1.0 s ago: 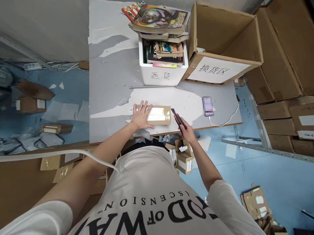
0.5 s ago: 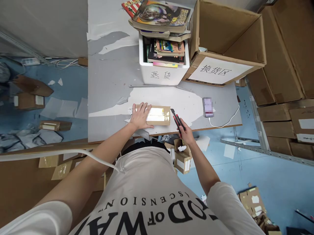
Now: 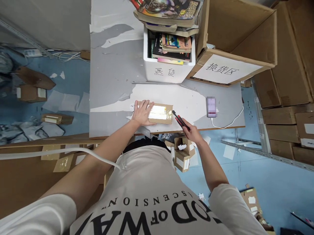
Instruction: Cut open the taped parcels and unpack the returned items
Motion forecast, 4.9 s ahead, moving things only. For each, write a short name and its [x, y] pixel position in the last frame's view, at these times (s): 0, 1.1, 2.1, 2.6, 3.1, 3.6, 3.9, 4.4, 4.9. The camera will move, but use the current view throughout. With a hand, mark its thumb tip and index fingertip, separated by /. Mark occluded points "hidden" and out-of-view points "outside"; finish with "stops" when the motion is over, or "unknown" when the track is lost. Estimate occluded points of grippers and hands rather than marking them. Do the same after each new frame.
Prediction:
small taped cardboard parcel: [156, 113] [154, 112] [153, 108] [153, 108] [152, 105] [149, 110] stops
red and black utility knife: [180, 121] [175, 120] [174, 97] [168, 124] [176, 97] [176, 100] [176, 115] stops
left hand: [155, 124]/[153, 103] [138, 103]/[138, 101] [145, 119]/[141, 116] [149, 92]/[149, 91] [134, 105]/[132, 106] [135, 114]/[129, 104] [151, 119]/[146, 97] unknown
right hand: [183, 128]/[181, 119] [175, 122]/[175, 120] [172, 102]/[173, 100] [168, 127]/[167, 124] [176, 99]/[175, 99] [175, 104]/[174, 102] [177, 119]/[178, 111] stops

